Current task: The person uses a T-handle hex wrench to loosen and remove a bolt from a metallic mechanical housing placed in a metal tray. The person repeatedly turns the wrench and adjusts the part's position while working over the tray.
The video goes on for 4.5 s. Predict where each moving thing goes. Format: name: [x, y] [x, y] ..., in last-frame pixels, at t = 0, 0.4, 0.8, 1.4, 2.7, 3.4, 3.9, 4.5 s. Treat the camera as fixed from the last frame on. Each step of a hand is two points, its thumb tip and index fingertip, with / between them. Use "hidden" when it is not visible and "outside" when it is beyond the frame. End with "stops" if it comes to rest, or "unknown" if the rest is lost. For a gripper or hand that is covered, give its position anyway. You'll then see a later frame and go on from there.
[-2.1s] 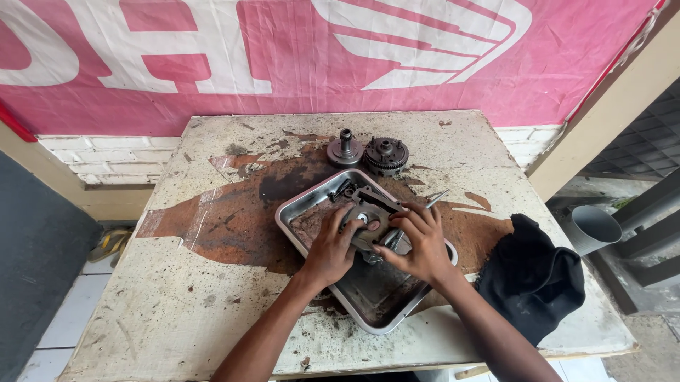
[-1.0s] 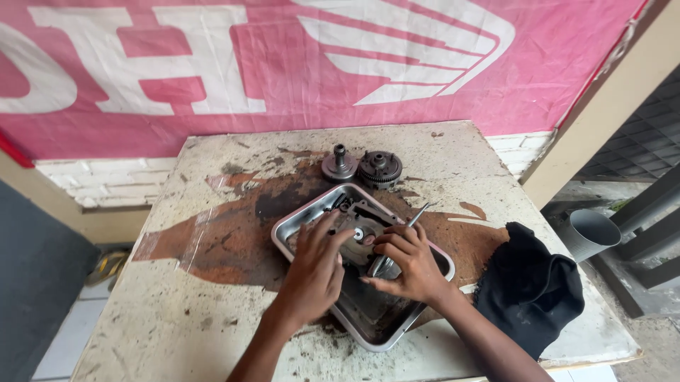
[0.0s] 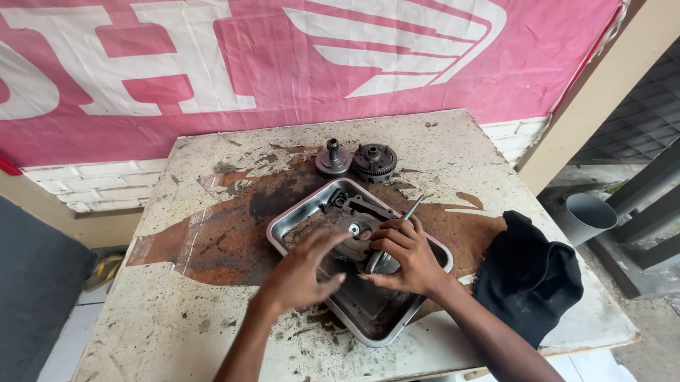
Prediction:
metal T-handle wrench: [392, 236] [395, 232] [389, 235] [399, 225] [394, 232] [377, 248] [385, 240] [391, 234]
left hand: [341, 278]/[352, 241] [342, 256]/[352, 235] [346, 258]/[351, 233] [344, 253]/[349, 232] [349, 262]/[351, 233] stops
right hand: [362, 276]/[374, 252] [364, 273]/[376, 247] [359, 278]/[370, 250] [368, 263]/[381, 238] [366, 272]/[375, 243] [349, 292]/[359, 261] [354, 283]/[365, 252] [360, 275]/[370, 247]

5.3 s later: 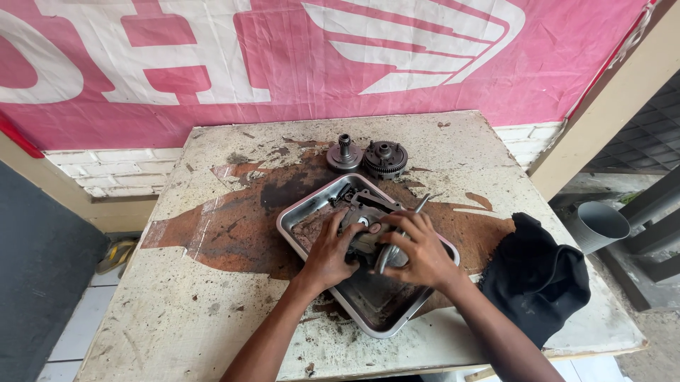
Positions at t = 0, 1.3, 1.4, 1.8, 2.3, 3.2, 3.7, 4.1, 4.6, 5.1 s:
metal T-handle wrench: [398, 233] [415, 219] [414, 221] [404, 227] [400, 231] [401, 236] [454, 200] [408, 227] [437, 207] [411, 220]
right hand: [371, 277]/[378, 244] [387, 252]/[397, 225] [385, 256]/[394, 228] [375, 271]/[383, 241] [370, 276]/[381, 245] [371, 278]/[384, 252] [420, 213]/[435, 204] [377, 257]/[391, 235] [408, 223]/[422, 210] [381, 252]/[397, 232]

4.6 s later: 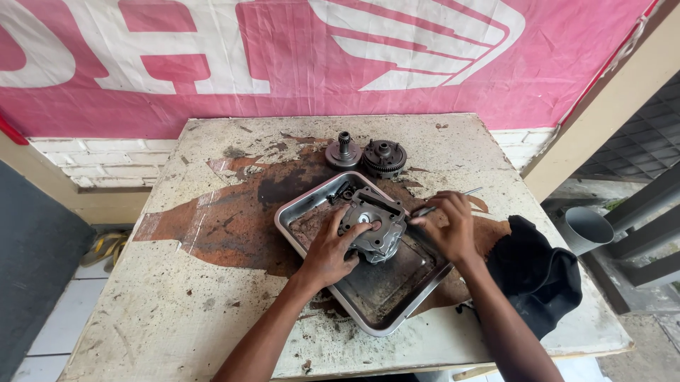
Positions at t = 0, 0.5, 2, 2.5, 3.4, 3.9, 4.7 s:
metal T-handle wrench: [438, 205] [413, 218] [399, 231] [401, 232] [401, 219] stops
right hand: [409, 220]/[423, 207] [382, 249]/[397, 229] [375, 272]/[384, 249] [374, 275]/[384, 250] [372, 252]/[379, 231] [365, 255]/[390, 216] [368, 257]/[390, 219]

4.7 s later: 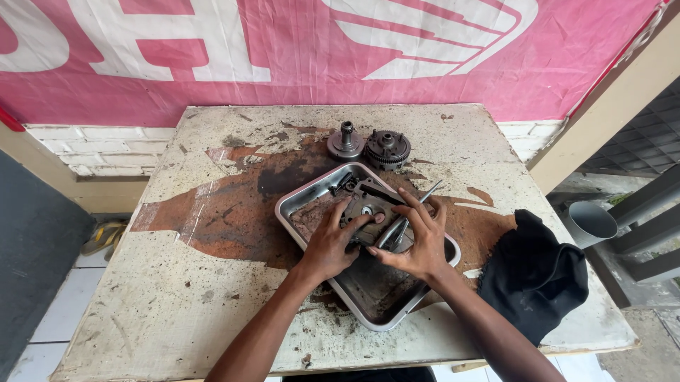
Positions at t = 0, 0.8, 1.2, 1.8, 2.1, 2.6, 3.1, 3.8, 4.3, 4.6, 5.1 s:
metal T-handle wrench: [403, 218] [398, 222] [410, 219] [399, 223] [404, 221] [410, 217] [417, 211] [402, 223] [407, 218] [402, 221] [399, 223]
right hand: [367, 251]/[391, 213] [365, 260]/[387, 222] [383, 254]/[396, 221] [376, 267]/[386, 226] [377, 265]/[389, 224] [383, 261]/[396, 219] [387, 252]/[402, 214] [379, 268]/[389, 227] [380, 263]/[393, 222] [381, 269]/[389, 224] [378, 272]/[385, 228]

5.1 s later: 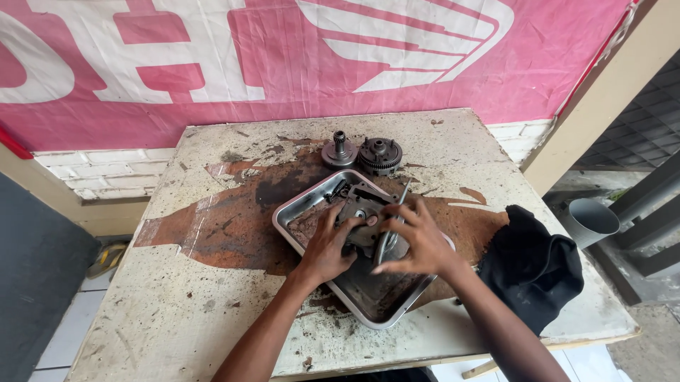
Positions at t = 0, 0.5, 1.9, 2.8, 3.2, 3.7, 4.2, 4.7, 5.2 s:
metal T-handle wrench: [391, 226] [390, 222] [391, 226] [392, 228] [379, 240] [381, 238] [391, 228] stops
left hand: [352, 249]/[361, 219] [374, 258]/[369, 220] [365, 260]/[370, 222] [366, 264]/[370, 224] [362, 265]/[371, 224] [359, 261]/[370, 223] [368, 263]/[369, 223] stops
right hand: [372, 274]/[378, 232] [367, 262]/[380, 226] [367, 269]/[378, 230] [367, 270]/[379, 231] [359, 286]/[367, 244] [365, 287]/[369, 245] [367, 272]/[377, 232] [369, 276]/[376, 237] [372, 274]/[378, 233]

